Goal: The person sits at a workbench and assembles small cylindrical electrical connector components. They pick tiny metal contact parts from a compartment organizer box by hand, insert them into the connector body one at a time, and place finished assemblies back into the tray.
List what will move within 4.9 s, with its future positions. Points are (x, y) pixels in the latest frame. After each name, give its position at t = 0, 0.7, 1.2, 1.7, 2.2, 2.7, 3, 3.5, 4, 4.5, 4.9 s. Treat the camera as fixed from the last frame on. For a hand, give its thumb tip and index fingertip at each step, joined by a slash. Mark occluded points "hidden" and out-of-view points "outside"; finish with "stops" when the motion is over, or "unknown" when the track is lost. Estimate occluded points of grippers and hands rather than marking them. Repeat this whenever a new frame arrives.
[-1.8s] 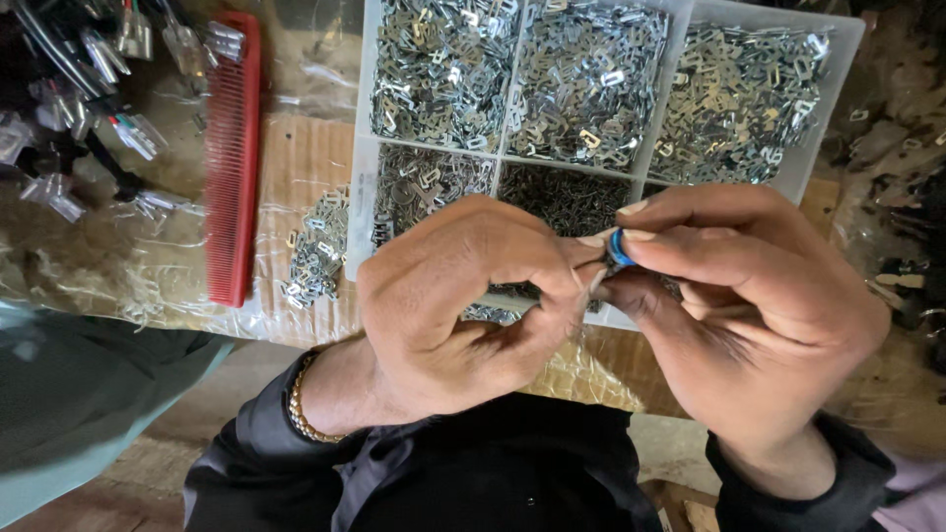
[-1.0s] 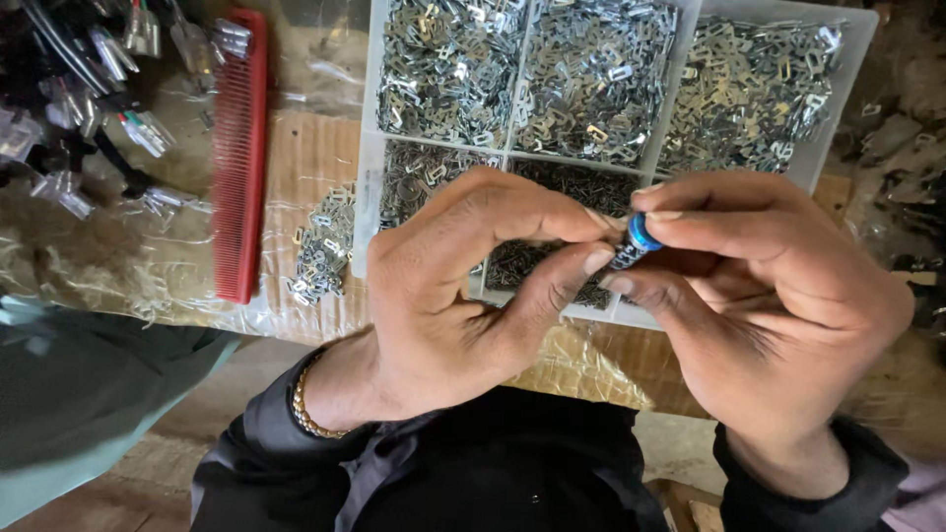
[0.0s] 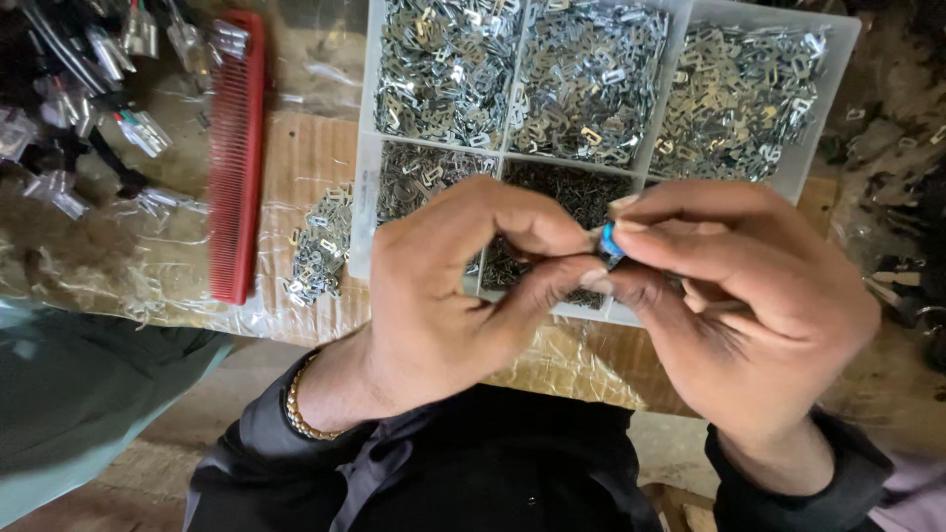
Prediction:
small metal cylinder with blue cap: (608, 244) (629, 242) (642, 226) (642, 232) (634, 243) (646, 221) (634, 240) (614, 250) (636, 238) (641, 231) (642, 227)
left hand: (592, 261)/(569, 231) (592, 260)/(587, 243) (577, 240)/(558, 220) (592, 240)/(575, 221) (584, 258)/(579, 231) (577, 237)/(567, 214) (583, 254)/(582, 237) (591, 257)/(575, 236) (597, 260)/(598, 227) (564, 235)/(549, 211) (557, 217)/(571, 188)
right hand: (621, 249)/(640, 217) (627, 259)/(654, 215) (637, 250)/(673, 198) (638, 247)/(674, 201) (629, 265)/(668, 219) (638, 243)/(683, 191) (638, 248)/(671, 205) (621, 261)/(651, 231) (637, 246)/(669, 214) (639, 251)/(669, 200) (614, 260)/(657, 182)

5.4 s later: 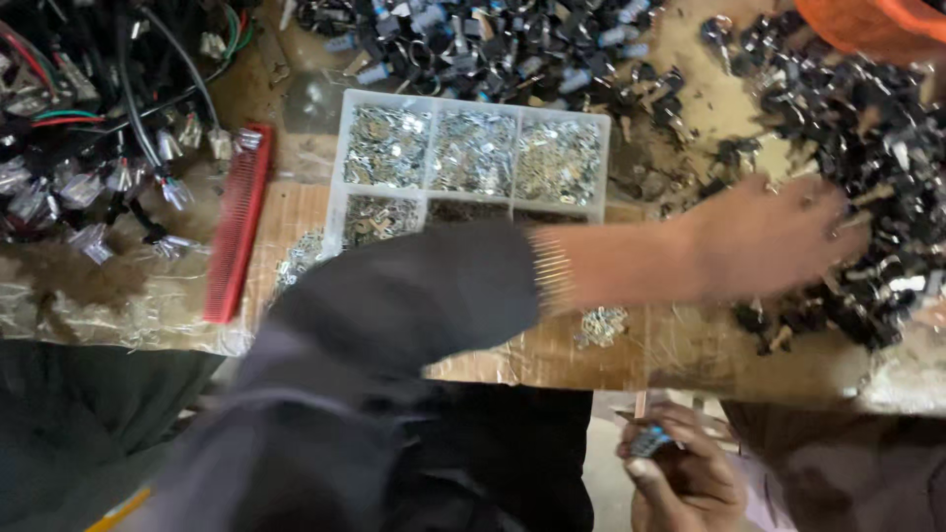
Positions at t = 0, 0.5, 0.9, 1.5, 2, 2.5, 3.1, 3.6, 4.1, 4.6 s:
small metal cylinder with blue cap: (647, 440) (597, 429) (593, 429) (684, 383) (582, 448) (587, 473) (523, 440) (421, 472) (452, 439) (470, 448)
pair of black-headed keys on a ring: hidden hidden (372, 423) (642, 359) stops
left hand: (808, 264)/(865, 219) (825, 221)/(839, 211) (372, 459)/(426, 414) (500, 429)/(529, 406) (443, 406)/(460, 374) (545, 395)/(577, 347) (499, 441)/(501, 424) (398, 480)/(397, 443) (351, 383)/(323, 329) (334, 376)/(316, 331)
right hand: (630, 463)/(664, 436) (585, 451)/(614, 421) (578, 449)/(607, 419) (661, 403)/(707, 382) (569, 474)/(599, 428) (578, 502)/(599, 465) (520, 474)/(532, 431) (431, 493)/(430, 458) (444, 465)/(449, 415) (462, 472)/(467, 414)

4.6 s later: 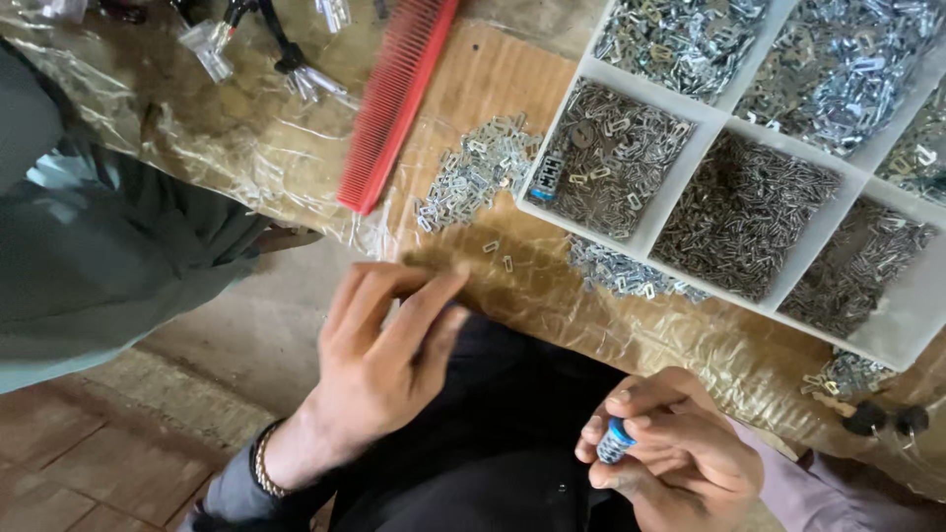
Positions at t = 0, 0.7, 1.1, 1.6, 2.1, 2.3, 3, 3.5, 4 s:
small metal cylinder with blue cap: (615, 440) (602, 403) (572, 413) (597, 434) (682, 451) (639, 438) (663, 445) (697, 461) (664, 439)
left hand: (473, 300)/(476, 251) (545, 389)/(555, 384) (552, 434)/(581, 425) (458, 330)/(468, 334) (673, 462)/(699, 461) (598, 465)/(628, 449) (630, 382)/(663, 337) (595, 397)/(619, 397) (568, 383)/(595, 373)
right hand: (593, 456)/(626, 405) (594, 428)/(621, 383) (575, 445)/(588, 417) (596, 458)/(613, 415) (645, 471)/(676, 434) (624, 466)/(638, 430) (650, 462)/(688, 432) (676, 473)/(718, 440) (649, 456)/(692, 420)

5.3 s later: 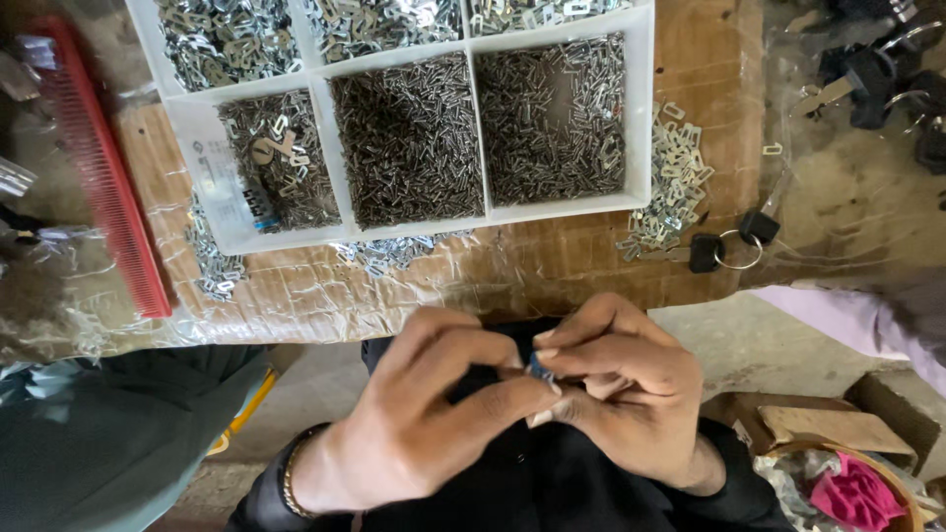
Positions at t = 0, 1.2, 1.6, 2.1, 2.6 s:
small metal cylinder with blue cap: (542, 374) (656, 377) (638, 379) (538, 365) (455, 415)
left hand: (528, 411)/(533, 388) (535, 304)/(540, 268) (519, 370)/(529, 342) (515, 383)/(506, 383) (410, 426)/(376, 378)
right hand: (546, 399)/(551, 360) (645, 396)/(674, 361) (645, 405)/(655, 367) (549, 392)/(553, 341) (474, 441)/(456, 392)

